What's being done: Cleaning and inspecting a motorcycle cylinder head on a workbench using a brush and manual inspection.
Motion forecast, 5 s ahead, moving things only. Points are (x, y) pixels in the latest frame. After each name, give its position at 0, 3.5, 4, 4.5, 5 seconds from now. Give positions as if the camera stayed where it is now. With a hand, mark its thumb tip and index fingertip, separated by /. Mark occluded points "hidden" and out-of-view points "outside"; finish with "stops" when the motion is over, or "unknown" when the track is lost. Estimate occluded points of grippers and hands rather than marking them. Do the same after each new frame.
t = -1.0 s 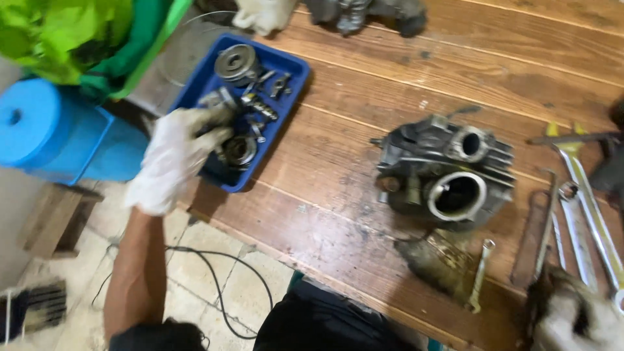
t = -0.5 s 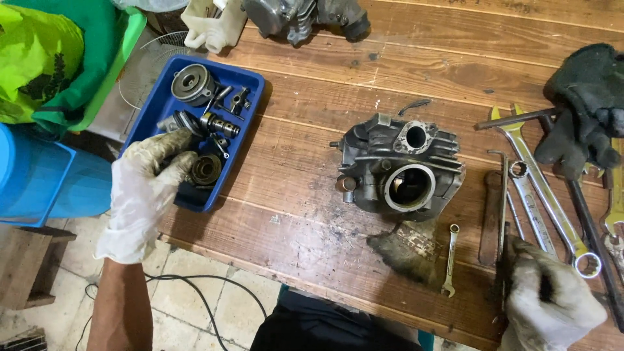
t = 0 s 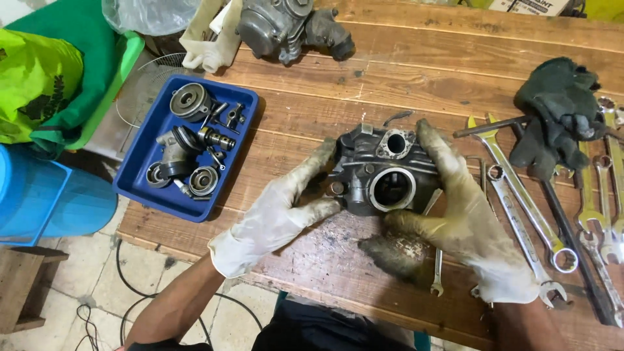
left hand: (337, 206)/(331, 143) (229, 88)/(229, 79) (235, 88)/(237, 79) (233, 89)/(234, 82) (243, 104)/(239, 102)

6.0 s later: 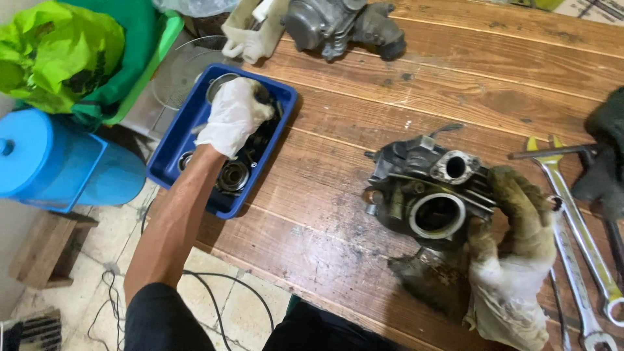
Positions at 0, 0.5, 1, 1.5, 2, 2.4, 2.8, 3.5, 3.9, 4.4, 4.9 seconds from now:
dark metal motorcycle cylinder head: (430, 189) (436, 194) (446, 196) (428, 197) (431, 202) (434, 209) (409, 205) (452, 179) (444, 187) (432, 187) (432, 191)
small metal rocker arm: hidden (268, 91) (346, 151) (365, 189) (365, 182) (378, 150) (353, 177) (410, 114) (395, 120) (391, 121) (390, 123)
left hand: (269, 108)/(267, 107) (273, 98)/(276, 89) (344, 168)/(343, 133) (358, 202)/(363, 172) (363, 193)/(361, 163) (372, 159)/(367, 124) (350, 188)/(340, 154) (405, 123)/(390, 84) (389, 126)/(386, 97) (385, 128)/(383, 102) (384, 131)/(376, 98)
right hand: (479, 222)/(500, 183) (482, 222)/(510, 185) (508, 225)/(529, 187) (432, 207)/(468, 138) (441, 213)/(464, 143) (447, 259)/(475, 165) (420, 260)/(436, 196) (464, 227)/(491, 143) (463, 217)/(488, 153) (436, 201)/(466, 129) (436, 209)/(462, 135)

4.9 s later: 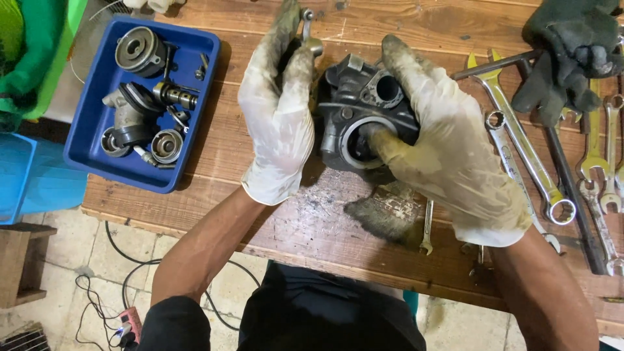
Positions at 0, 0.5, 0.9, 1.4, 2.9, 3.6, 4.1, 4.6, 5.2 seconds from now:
dark metal motorcycle cylinder head: (367, 114) (378, 119) (393, 115) stops
small metal rocker arm: (310, 42) (300, 48) (346, 121) (382, 150) (382, 144) (371, 134) (373, 140) (376, 145) (359, 167)
left hand: (304, 52)/(289, 12) (297, 64)/(274, 22) (343, 147)/(308, 93) (377, 167)/(356, 108) (368, 174)/(358, 154) (342, 150)/(348, 139) (332, 147)/(343, 169) (338, 162)/(337, 162) (338, 152)/(344, 160)
right hand: (377, 136)/(391, 44) (386, 134)/(400, 42) (397, 131)/(398, 67) (388, 145)/(383, 111) (415, 145)/(400, 105) (464, 107)/(399, 96) (417, 146)/(387, 105) (420, 146)/(378, 109) (372, 180)/(374, 131)

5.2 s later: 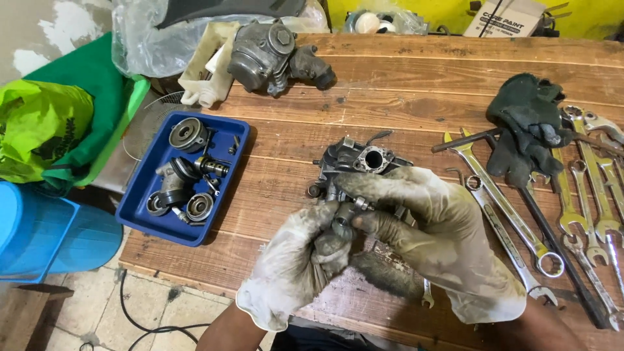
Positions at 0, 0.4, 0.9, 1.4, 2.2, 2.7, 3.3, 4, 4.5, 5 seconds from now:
dark metal motorcycle cylinder head: (361, 177) (361, 177) (361, 177) (361, 177) (345, 166) (357, 164) (356, 171) (399, 167) (393, 164) (376, 155)
small metal rocker arm: (346, 216) (350, 211) (372, 198) (379, 190) (357, 190) (358, 201) (352, 197) hidden hidden hidden
left hand: (333, 208)/(338, 213) (339, 211)/(337, 226) (333, 207)/(361, 222) (318, 212)/(315, 190) (326, 229)/(304, 195) (331, 228)/(304, 194) (328, 227)/(294, 193) (319, 160)/(321, 155) (311, 120)/(316, 118) (317, 151)/(323, 153)
right hand: (351, 223)/(349, 190) (364, 217)/(357, 167) (389, 191)/(375, 165) (385, 195)/(372, 174) (378, 196)/(367, 168) (391, 207)/(366, 191) (376, 218)/(353, 193) (382, 173)/(382, 181) (368, 144)/(369, 138) (358, 180)/(357, 173)

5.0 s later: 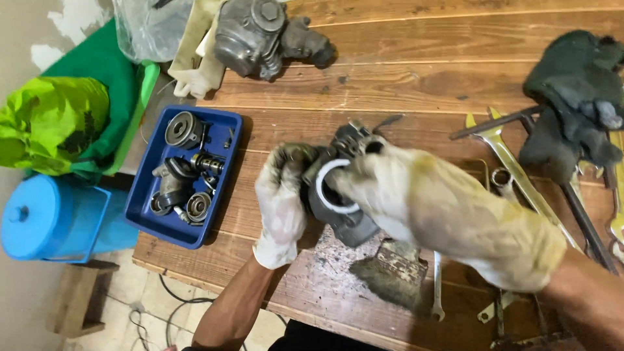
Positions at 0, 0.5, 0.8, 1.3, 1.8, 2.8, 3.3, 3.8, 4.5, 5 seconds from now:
dark metal motorcycle cylinder head: (349, 185) (337, 195) (333, 203) (316, 214) (328, 214) (326, 208) (329, 206) (324, 206) stops
left hand: (302, 157)/(310, 157) (293, 185)/(300, 181) (285, 199)/(293, 195) (300, 257)/(286, 215) (317, 258)/(305, 233) (325, 252)/(312, 237) (323, 253)/(313, 235) (321, 246)/(307, 227) (315, 249)/(308, 223) (317, 249)/(304, 227)
right hand: (346, 194)/(350, 180) (364, 218)/(325, 207) (364, 237)/(322, 218) (320, 258)/(305, 231) (329, 250)/(320, 224) (354, 240)/(329, 217) (360, 232)/(350, 203) (346, 222)/(334, 188) (345, 225)/(327, 185) (349, 222)/(335, 181)

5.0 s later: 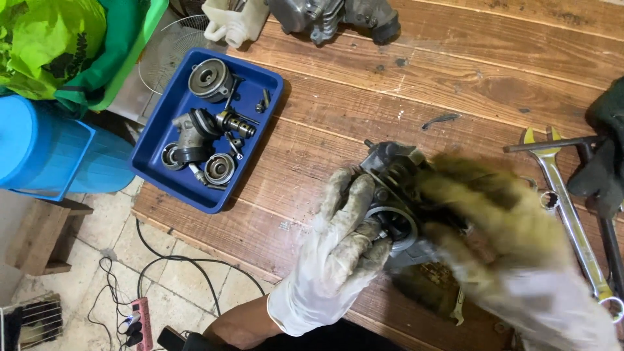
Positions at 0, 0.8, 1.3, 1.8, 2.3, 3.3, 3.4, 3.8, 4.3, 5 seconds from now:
dark metal motorcycle cylinder head: (398, 203) hidden hidden hidden (399, 213) (426, 236) (425, 237) (426, 239) (426, 237) (422, 232)
small metal rocker arm: (388, 229) hidden hidden hidden hidden (397, 247) (397, 247) (397, 249) (396, 248) (390, 243)
short steel rocker shaft pin: (266, 98) (266, 98) (254, 99) (256, 64) (477, 282) (484, 307) (488, 320) (478, 325) (472, 313) (442, 275)
right hand: (429, 228)/(421, 180) (262, 90)/(259, 89) (240, 85)/(245, 79) (245, 70)/(221, 61) (483, 308)/(501, 266) (514, 336)/(524, 300) outside/(539, 315) (473, 341)/(532, 310) (470, 333)/(517, 304) (461, 286)/(476, 273)

